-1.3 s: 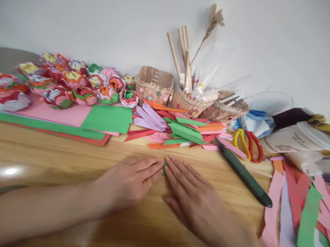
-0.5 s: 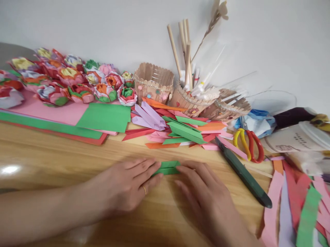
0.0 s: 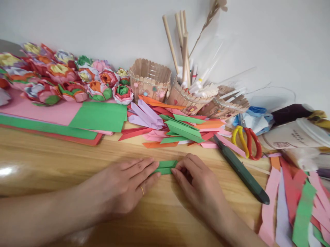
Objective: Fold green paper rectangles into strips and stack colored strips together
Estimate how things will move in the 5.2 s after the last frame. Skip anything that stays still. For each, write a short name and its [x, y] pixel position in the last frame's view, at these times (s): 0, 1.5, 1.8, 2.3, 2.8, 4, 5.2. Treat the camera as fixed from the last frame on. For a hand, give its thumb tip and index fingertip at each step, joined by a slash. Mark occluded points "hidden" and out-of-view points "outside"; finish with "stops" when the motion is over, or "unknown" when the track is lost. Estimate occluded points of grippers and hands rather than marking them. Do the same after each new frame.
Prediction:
green folded paper strip: [164, 167] [161, 168] [161, 168] [158, 167] [158, 168] [162, 168] [158, 181]
left hand: [144, 184]/[157, 176] [146, 184]/[153, 173] [152, 184]/[154, 176] [155, 173]/[149, 172] [149, 167]/[145, 172] [145, 179]/[142, 175] [150, 183]/[153, 181]
right hand: [176, 167]/[176, 175] [166, 224]/[169, 165] [173, 183]/[166, 167] [165, 176]/[164, 173] [164, 167]/[166, 171] [179, 162]/[174, 165] [173, 190]/[159, 189]

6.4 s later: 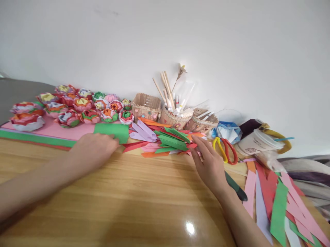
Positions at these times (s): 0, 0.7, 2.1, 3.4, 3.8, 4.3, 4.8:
green paper rectangle: [111, 134] [153, 178] [156, 170] [156, 170] [163, 169] [162, 171] [156, 173]
left hand: [117, 141]/[111, 149] [149, 187]/[145, 187] [144, 168]/[142, 181] [138, 168]/[141, 181] [147, 175]/[158, 176] [151, 189]/[160, 179] [139, 191]/[146, 183]
right hand: [192, 147]/[190, 136] [165, 185]/[158, 187] [169, 164]/[172, 172] [169, 164]/[173, 172] [170, 166]/[172, 168] [178, 177]/[166, 167] [182, 190]/[168, 172]

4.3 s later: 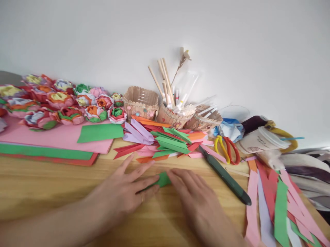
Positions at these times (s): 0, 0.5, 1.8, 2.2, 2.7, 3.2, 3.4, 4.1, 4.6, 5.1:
green paper rectangle: [161, 180] [154, 182] [153, 185] [149, 186] [158, 199] [163, 185] [162, 184] [159, 187] [158, 187] [159, 182]
left hand: [148, 200]/[158, 188] [133, 209]/[143, 194] [118, 209]/[133, 199] [139, 189]/[144, 171] [149, 181]/[149, 181] [152, 211]/[155, 203] [149, 213]/[154, 204] [146, 243]/[147, 227] [146, 240]/[150, 224] [147, 219]/[150, 218]
right hand: [180, 188]/[166, 175] [184, 200]/[167, 179] [189, 188]/[177, 177] [157, 190]/[154, 172] [173, 209]/[156, 204] [167, 203]/[163, 202] [161, 212]/[160, 207] [161, 204]/[161, 210] [161, 199]/[161, 205] [160, 198]/[160, 204]

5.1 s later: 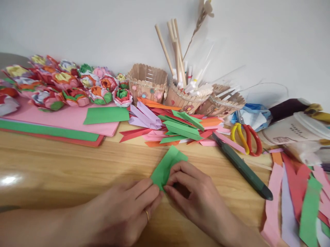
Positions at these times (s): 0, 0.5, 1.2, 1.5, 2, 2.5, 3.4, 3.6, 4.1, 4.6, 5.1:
green paper rectangle: [167, 168] [167, 192] [174, 202] [173, 203] [172, 205] [171, 205] [175, 205] [173, 206] [172, 173] [171, 170] [170, 169]
left hand: [154, 203]/[158, 202] [149, 194]/[152, 185] [152, 199]/[159, 183] [154, 188]/[160, 179] [153, 188]/[161, 178] [154, 186]/[162, 177] [154, 189]/[161, 182] [153, 187]/[162, 182] [157, 199]/[162, 193] [158, 192]/[160, 192] [156, 193]/[159, 195]
right hand: [168, 184]/[168, 190] [168, 206]/[159, 196] [172, 173]/[169, 174] [174, 172]/[168, 173] [173, 179]/[165, 180] [171, 183]/[165, 180] [195, 183]/[174, 182] [199, 200]/[185, 204] [178, 189]/[172, 190] [176, 186]/[174, 191] [175, 179]/[173, 187]

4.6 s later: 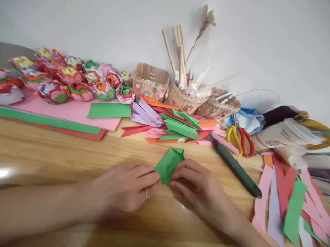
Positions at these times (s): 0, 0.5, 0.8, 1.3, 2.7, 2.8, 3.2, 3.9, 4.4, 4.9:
green paper rectangle: [169, 165] [168, 164] [168, 164] [172, 171] [165, 196] [164, 197] [163, 198] [171, 186] [167, 169] [166, 166]
left hand: [156, 184]/[158, 185] [154, 185]/[156, 189] [155, 186]/[160, 186] [159, 180]/[158, 177] [157, 177]/[161, 176] [157, 178]/[162, 175] [157, 178]/[161, 175] [154, 183]/[158, 176] [155, 184]/[161, 181] [150, 187]/[156, 183]
right hand: [173, 180]/[171, 185] [172, 174]/[170, 181] [173, 175]/[171, 181] [174, 186]/[166, 187] [173, 180]/[166, 176] [174, 181]/[166, 178] [173, 188]/[166, 187] [193, 193]/[180, 186] [183, 181]/[170, 177] [170, 177]/[168, 185]

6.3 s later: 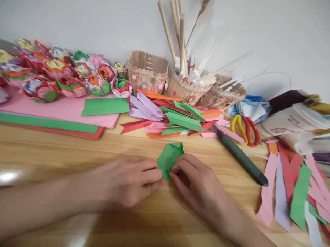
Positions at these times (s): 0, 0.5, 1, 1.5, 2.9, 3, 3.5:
left hand: [159, 180]/[156, 183] [157, 176]/[158, 186] [152, 177]/[152, 177] [164, 183]/[154, 185] [155, 162]/[154, 175] [155, 162]/[153, 174] [157, 161]/[151, 172]
right hand: [176, 172]/[173, 178] [174, 171]/[172, 178] [191, 170]/[181, 163] [190, 172]/[186, 153] [180, 166]/[178, 173] stops

